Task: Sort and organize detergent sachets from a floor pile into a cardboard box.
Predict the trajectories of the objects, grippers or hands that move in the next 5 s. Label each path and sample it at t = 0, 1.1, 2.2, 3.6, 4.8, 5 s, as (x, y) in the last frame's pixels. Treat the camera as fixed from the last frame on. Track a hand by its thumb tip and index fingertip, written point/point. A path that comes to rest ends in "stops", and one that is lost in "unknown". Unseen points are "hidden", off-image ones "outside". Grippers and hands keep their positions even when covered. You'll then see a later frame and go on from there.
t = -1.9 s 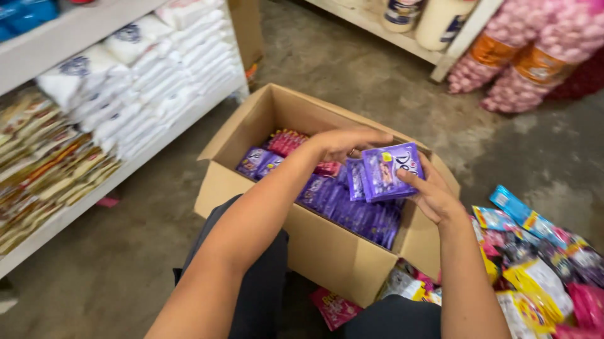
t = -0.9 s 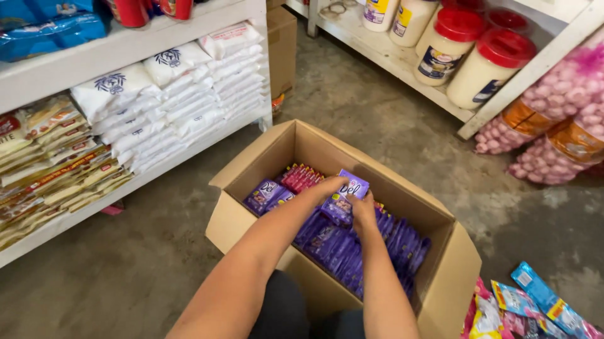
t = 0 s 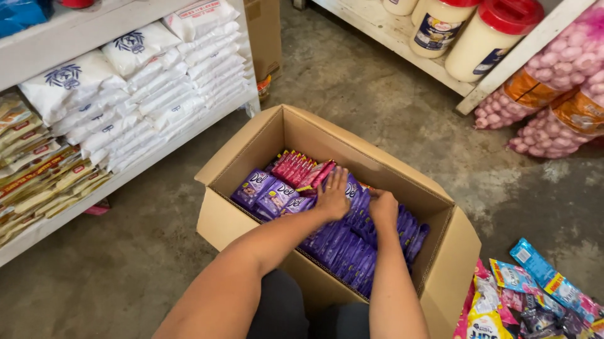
folded bundle of purple Del sachets: (351, 196) (358, 208) (340, 198) stops
long strip of purple Del sachets: hidden hidden outside (558, 328) (537, 309) (532, 322)
left hand: (348, 201)/(344, 170) (360, 179)/(344, 171) outside outside outside outside
right hand: (374, 196)/(372, 190) (429, 234)/(421, 219) outside outside outside outside

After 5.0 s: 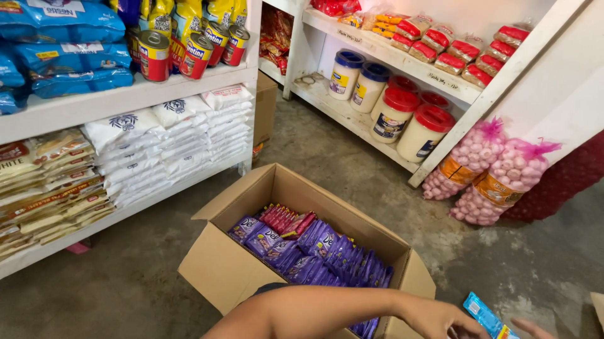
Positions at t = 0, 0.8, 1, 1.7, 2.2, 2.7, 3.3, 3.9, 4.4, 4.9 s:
long strip of purple Del sachets: (476, 334) outside outside (435, 323) (475, 331) (460, 333) (408, 299) (454, 304) (416, 284) (482, 329)
left hand: outside outside/(502, 332) (497, 332)/(498, 315) (435, 239)/(428, 224) (429, 238)/(430, 233) (414, 218)/(436, 244) (427, 227)/(462, 259) (438, 245)/(474, 268) (409, 208)/(433, 217) (455, 275)/(476, 297)
right hand: (570, 316)/(551, 306) outside/(549, 338) outside/(544, 329) outside outside/(505, 336) outside (408, 318)/(403, 312) (465, 311)/(464, 301) outside (516, 317)/(507, 321)

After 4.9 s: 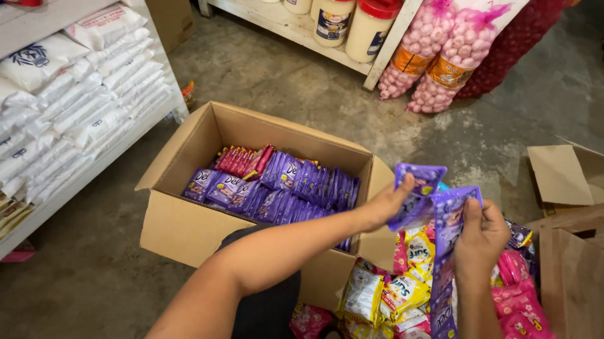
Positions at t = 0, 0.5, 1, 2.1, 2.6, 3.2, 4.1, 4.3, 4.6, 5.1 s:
long strip of purple Del sachets: (437, 212) (419, 219) (406, 204) (388, 182) (428, 205) (420, 211) (408, 219) (406, 201) (374, 173) (413, 195)
left hand: (409, 176)/(431, 190) (432, 210)/(442, 197) (380, 146)/(407, 152) (341, 119)/(357, 124) (401, 163)/(417, 169) (420, 194)/(432, 189) (423, 204)/(435, 194) (389, 157)/(415, 161) (336, 117)/(363, 120) (395, 160)/(410, 165)
right hand: (469, 202)/(461, 207) (443, 191)/(441, 195) (429, 217)/(414, 223) (448, 221)/(438, 224) (473, 203)/(465, 205) (455, 193)/(444, 198) (440, 192)/(453, 171) (455, 201)/(443, 189) (415, 244)/(405, 238) (449, 205)/(444, 201)

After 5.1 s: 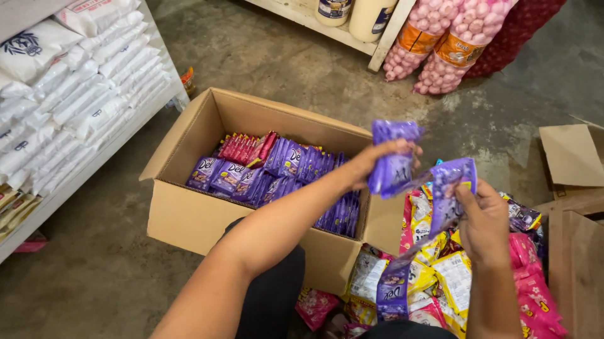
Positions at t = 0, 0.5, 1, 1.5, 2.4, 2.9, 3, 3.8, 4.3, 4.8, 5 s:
long strip of purple Del sachets: (420, 179) (424, 195) (417, 186) (369, 150) (421, 192) (414, 194) (413, 186) (405, 159) (403, 158) (406, 169) (402, 171)
left hand: (402, 143)/(417, 147) (428, 178)/(438, 176) (407, 163)/(427, 166) (341, 109)/(360, 106) (409, 171)/(422, 179) (415, 185)/(424, 180) (407, 171)/(420, 172) (376, 131)/(390, 133) (380, 133)/(390, 133) (392, 141)/(404, 144) (394, 141)/(408, 145)
right hand: (458, 189)/(453, 184) (452, 175)/(450, 179) (456, 176)/(450, 166) (416, 223)/(407, 218) (448, 175)/(446, 178) (429, 179)/(430, 182) (435, 178)/(439, 172) (452, 202)/(451, 185) (454, 202)/(450, 190) (440, 195)/(431, 194) (424, 198)/(415, 206)

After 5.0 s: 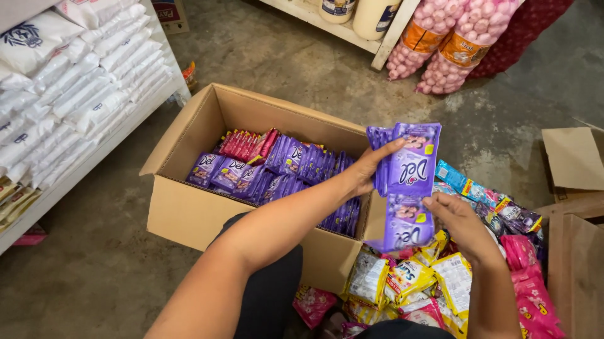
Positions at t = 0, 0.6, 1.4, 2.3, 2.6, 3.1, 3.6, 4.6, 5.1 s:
long strip of purple Del sachets: (408, 171) (399, 165) (415, 164) (410, 198) (405, 200) (399, 171) (401, 166) (432, 203) (425, 204)
left hand: (401, 141)/(414, 145) (390, 142)/(405, 145) (393, 139)/(411, 145) (420, 188)/(413, 169) (415, 176)/(415, 176) (389, 138)/(394, 141) (411, 160)/(402, 143) (420, 201)/(408, 176) (418, 190)/(421, 187)
right hand: (429, 200)/(419, 206) (406, 215)/(399, 201) (455, 196)/(457, 192) (438, 179)/(411, 177) (434, 179)/(415, 179) (415, 220)/(412, 209) (417, 212)/(411, 202) (469, 199)/(480, 193) (456, 183)/(446, 183)

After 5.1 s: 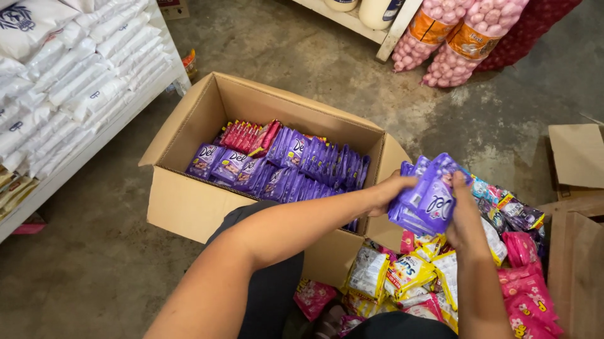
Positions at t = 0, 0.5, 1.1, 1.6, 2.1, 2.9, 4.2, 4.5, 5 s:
long strip of purple Del sachets: (428, 195) (412, 177) (389, 136) (355, 120) (282, 148) (233, 115) (221, 120) (212, 133) (212, 133)
open cardboard box: (274, 168) (274, 168) (274, 168) (274, 168) (274, 168) (274, 168) (274, 168) (260, 164) (268, 184)
left hand: (421, 181)/(423, 178) (417, 163)/(425, 169) (385, 127)/(366, 120) (289, 71)/(323, 97) (247, 113)/(268, 138) (220, 106)/(222, 111) (203, 130)/(198, 112) (192, 158)/(186, 157) (222, 203)/(211, 196)
right hand: (460, 174)/(449, 174) (456, 169)/(424, 164) (386, 170)/(425, 143) (366, 139)/(353, 116) (287, 153)/(290, 114) (226, 84)/(221, 95) (217, 133)/(233, 120) (194, 188)/(212, 176) (222, 216)/(239, 213)

